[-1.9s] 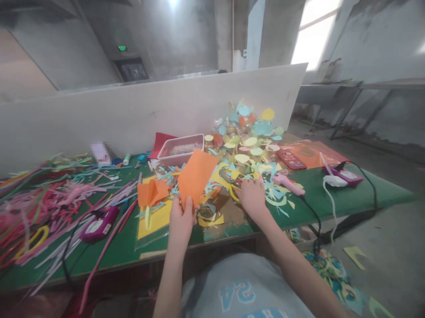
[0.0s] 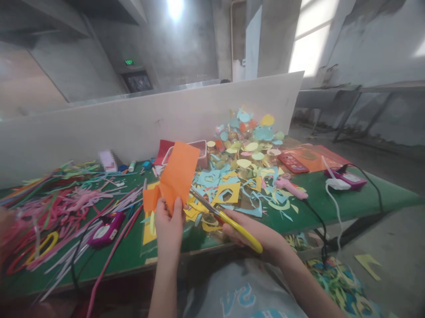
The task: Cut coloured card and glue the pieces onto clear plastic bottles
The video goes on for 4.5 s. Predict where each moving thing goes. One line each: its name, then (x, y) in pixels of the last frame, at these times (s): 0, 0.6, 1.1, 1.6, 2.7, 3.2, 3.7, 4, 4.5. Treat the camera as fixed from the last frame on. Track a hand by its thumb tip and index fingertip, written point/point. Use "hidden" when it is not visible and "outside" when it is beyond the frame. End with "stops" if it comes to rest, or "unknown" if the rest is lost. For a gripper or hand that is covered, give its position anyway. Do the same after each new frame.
orange card sheet: (179, 175) (197, 174) (199, 175) (209, 181) (205, 235) stops
stack of orange card squares: (152, 198) (152, 198) (152, 198) (152, 198) (152, 198) (152, 198) (152, 198) (162, 197) (159, 194)
left hand: (182, 196)/(174, 204) (193, 197)/(188, 202) (195, 199)/(189, 201) (204, 203)/(197, 207) (163, 193)/(153, 193) (164, 197)/(154, 200) (163, 198)/(157, 199) (156, 196)/(135, 193) (145, 194)/(135, 187)
right hand: (218, 229)/(218, 228) (217, 226)/(220, 227) (217, 229)/(226, 228) (213, 228)/(216, 227) (214, 207)/(217, 221) (216, 205)/(218, 220) stops

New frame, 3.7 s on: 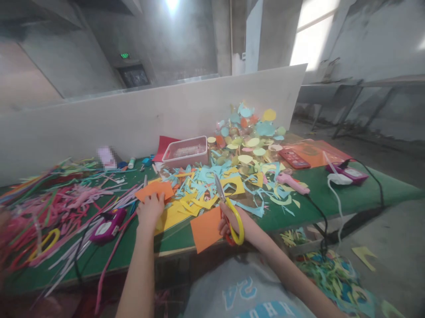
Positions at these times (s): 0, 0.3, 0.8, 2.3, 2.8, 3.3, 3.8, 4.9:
yellow and red handled scissors: (227, 207) (227, 206) (228, 206) (229, 205) (231, 205) (247, 194) (236, 196) (246, 199)
orange card sheet: (207, 230) (207, 230) (207, 230) (207, 230) (212, 230) (219, 221) (201, 195) (208, 196)
left hand: (164, 194)/(158, 195) (157, 192)/(136, 189) (146, 190)/(136, 184) (161, 188)/(157, 186) (212, 219)/(207, 203) (214, 217)/(212, 200) (199, 195)/(195, 192) (208, 199)/(206, 198)
right hand: (219, 200)/(222, 216) (219, 200)/(221, 217) (220, 200)/(222, 217) (220, 199)/(223, 216) (221, 198)/(224, 219) (234, 192)/(240, 200) (239, 203)/(243, 197) (221, 207)/(216, 210)

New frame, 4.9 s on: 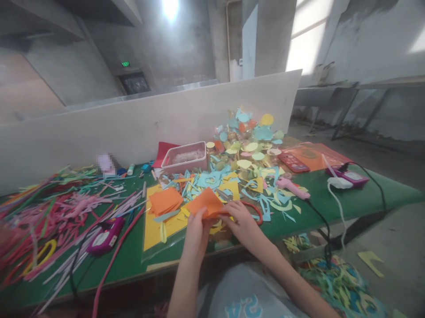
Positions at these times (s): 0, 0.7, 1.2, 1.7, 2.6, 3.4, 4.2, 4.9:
yellow and red handled scissors: (243, 208) (243, 208) (243, 208) (243, 208) (233, 208) (238, 210) (228, 224) (227, 223)
orange card sheet: (207, 204) (212, 205) (213, 201) (213, 199) (198, 195) (186, 193) (189, 191) (192, 190)
left hand: (207, 207)/(205, 205) (215, 202)/(213, 198) (225, 207)/(226, 203) (222, 205)/(220, 203) (205, 201)/(202, 209) (194, 200)/(190, 208) (195, 200)/(193, 208) (197, 200)/(194, 209)
right hand: (220, 215)/(216, 218) (224, 209)/(227, 207) (225, 206)/(228, 211) (223, 205)/(227, 212) (237, 212)/(240, 209) (228, 214)/(231, 213) (219, 232)/(227, 229) (218, 232)/(228, 231)

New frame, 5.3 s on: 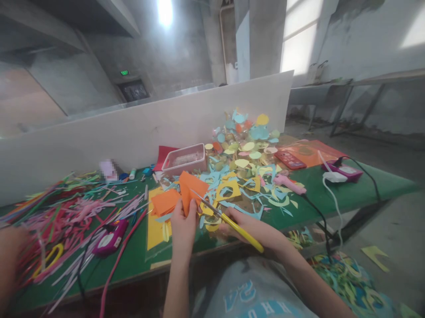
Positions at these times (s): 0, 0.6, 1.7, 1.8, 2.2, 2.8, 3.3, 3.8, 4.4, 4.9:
yellow and red handled scissors: (226, 218) (225, 219) (229, 206) (229, 205) (224, 196) stops
orange card sheet: (192, 190) (196, 189) (165, 203) (153, 210) (165, 205) (214, 211) (205, 207) (213, 209) (215, 209) (219, 211)
left hand: (197, 198)/(195, 206) (201, 200)/(196, 209) (173, 201)/(173, 204) (162, 204)/(161, 206) (174, 206)/(163, 204) (210, 209)/(201, 199) (200, 205)/(200, 201) (208, 207)/(209, 204) (216, 209)/(215, 205) (215, 209)/(217, 215)
right hand: (217, 229)/(226, 226) (215, 230)/(226, 223) (226, 212)/(234, 208) (230, 209)/(235, 205) (224, 202)/(225, 198) (219, 205)/(219, 208) (229, 209)/(214, 197) (220, 211)/(219, 214) (221, 207)/(221, 211) (221, 207)/(220, 206)

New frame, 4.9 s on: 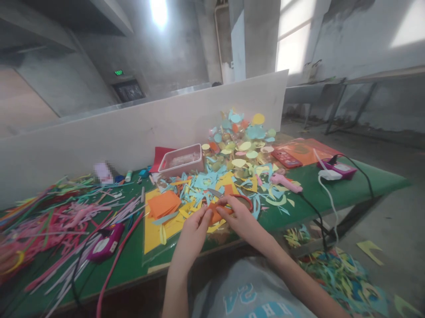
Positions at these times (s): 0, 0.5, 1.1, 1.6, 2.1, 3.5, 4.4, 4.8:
orange card sheet: (216, 213) (215, 211) (224, 198) (231, 199) (224, 194) (216, 203) (223, 197) (219, 199)
left hand: (212, 210)/(214, 216) (213, 217)/(211, 228) (221, 209)/(218, 222) (232, 211)/(229, 225) (226, 208)/(221, 214) (211, 205)/(209, 206) (219, 210)/(218, 215) (223, 209)/(221, 215)
right hand: (218, 208)/(217, 207) (221, 206)/(220, 208) (217, 213)/(218, 210) (228, 202)/(229, 211) (271, 173)/(266, 188) (225, 210)/(215, 210) (223, 200)/(224, 204) (223, 201)/(224, 204)

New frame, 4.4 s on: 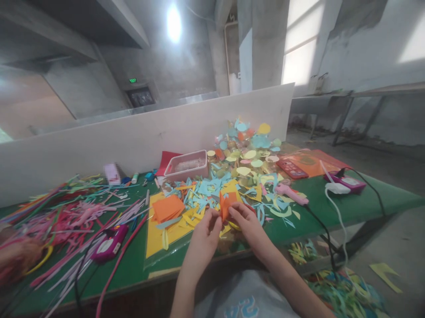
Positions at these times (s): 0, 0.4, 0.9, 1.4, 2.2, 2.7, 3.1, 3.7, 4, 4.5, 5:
yellow and red handled scissors: (234, 217) (234, 217) (234, 217) (234, 217) (234, 217) (234, 217) (234, 217) (229, 206) (231, 209) (230, 201) (224, 191)
orange card sheet: (228, 204) (224, 206) (231, 209) (229, 213) (225, 208) (224, 208) (223, 205) (200, 206) (199, 205) (195, 179) (191, 172)
left hand: (224, 217)/(223, 222) (228, 216)/(225, 223) (231, 220)/(228, 230) (230, 222)/(228, 231) (231, 217)/(226, 227) (230, 217)/(226, 226) (220, 213)/(217, 216) (203, 207)/(200, 215) (197, 205)/(194, 208) (196, 180)/(194, 183) (192, 175)/(192, 178)
right hand: (228, 208)/(228, 211) (228, 209)/(228, 211) (229, 208)/(229, 216) (229, 208)/(229, 215) (233, 206)/(232, 220) (231, 207)/(233, 221) (227, 210)/(231, 221) (232, 211)/(228, 216) (237, 212)/(239, 210) (235, 207)/(241, 209) (218, 193)/(224, 192)

